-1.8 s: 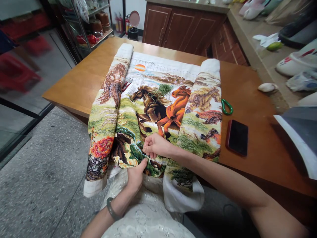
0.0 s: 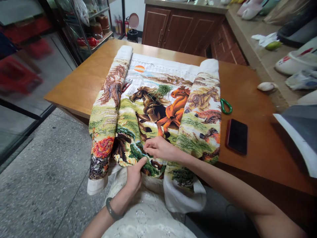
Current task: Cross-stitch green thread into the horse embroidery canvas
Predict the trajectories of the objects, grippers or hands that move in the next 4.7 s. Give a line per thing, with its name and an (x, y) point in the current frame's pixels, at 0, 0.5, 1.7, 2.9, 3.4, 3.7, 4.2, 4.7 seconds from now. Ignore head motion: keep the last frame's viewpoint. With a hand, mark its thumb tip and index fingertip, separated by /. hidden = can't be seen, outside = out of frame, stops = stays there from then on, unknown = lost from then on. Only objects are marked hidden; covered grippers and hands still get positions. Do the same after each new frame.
needle with green thread: (146, 153) (145, 168) (236, 172) hidden hidden (150, 158) (149, 156) (148, 153)
right hand: (144, 151)/(146, 154) (148, 169)/(151, 173) (248, 152)/(242, 160) unknown

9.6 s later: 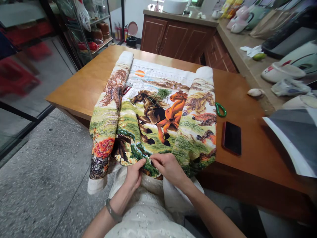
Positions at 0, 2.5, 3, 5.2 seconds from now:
needle with green thread: (149, 158) (174, 143) (148, 156) hidden
right hand: (151, 158)/(149, 165) (176, 144)/(171, 150) (153, 156)/(149, 162) unknown

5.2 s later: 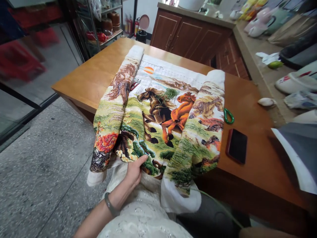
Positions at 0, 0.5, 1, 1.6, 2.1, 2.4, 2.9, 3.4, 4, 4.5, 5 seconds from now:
left hand: (148, 155)/(140, 144) (147, 155)/(142, 153) (148, 155)/(142, 153) (147, 156)/(142, 150) unknown

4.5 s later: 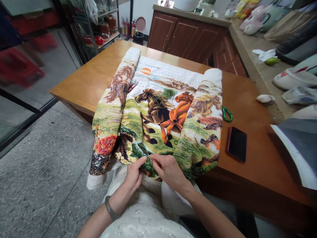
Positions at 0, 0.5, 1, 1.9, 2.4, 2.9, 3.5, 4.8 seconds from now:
needle with green thread: (148, 157) (148, 156) (149, 156) (144, 156) (159, 154) (178, 152) (149, 157) (148, 155)
left hand: (146, 156)/(141, 152) (146, 156)/(141, 153) (145, 155)/(140, 154) (146, 157)/(142, 150) (147, 155)/(141, 144) (146, 156)/(140, 149) (145, 157)/(141, 152) (146, 156)/(142, 154)
right hand: (153, 159)/(147, 162) (151, 159)/(148, 165) (153, 156)/(147, 159) (148, 153)/(145, 160) unknown

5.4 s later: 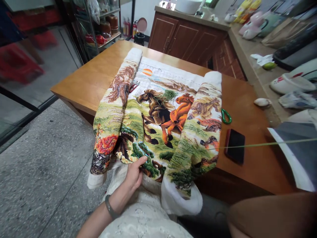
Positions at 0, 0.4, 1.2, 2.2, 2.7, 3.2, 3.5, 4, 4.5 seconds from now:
needle with green thread: (155, 155) (160, 154) (149, 156) stops
left hand: (147, 156)/(141, 146) (146, 155)/(141, 148) (146, 156)/(141, 149) (146, 156)/(142, 153) (146, 156)/(141, 148) (146, 155)/(140, 147) (145, 156)/(141, 148) stops

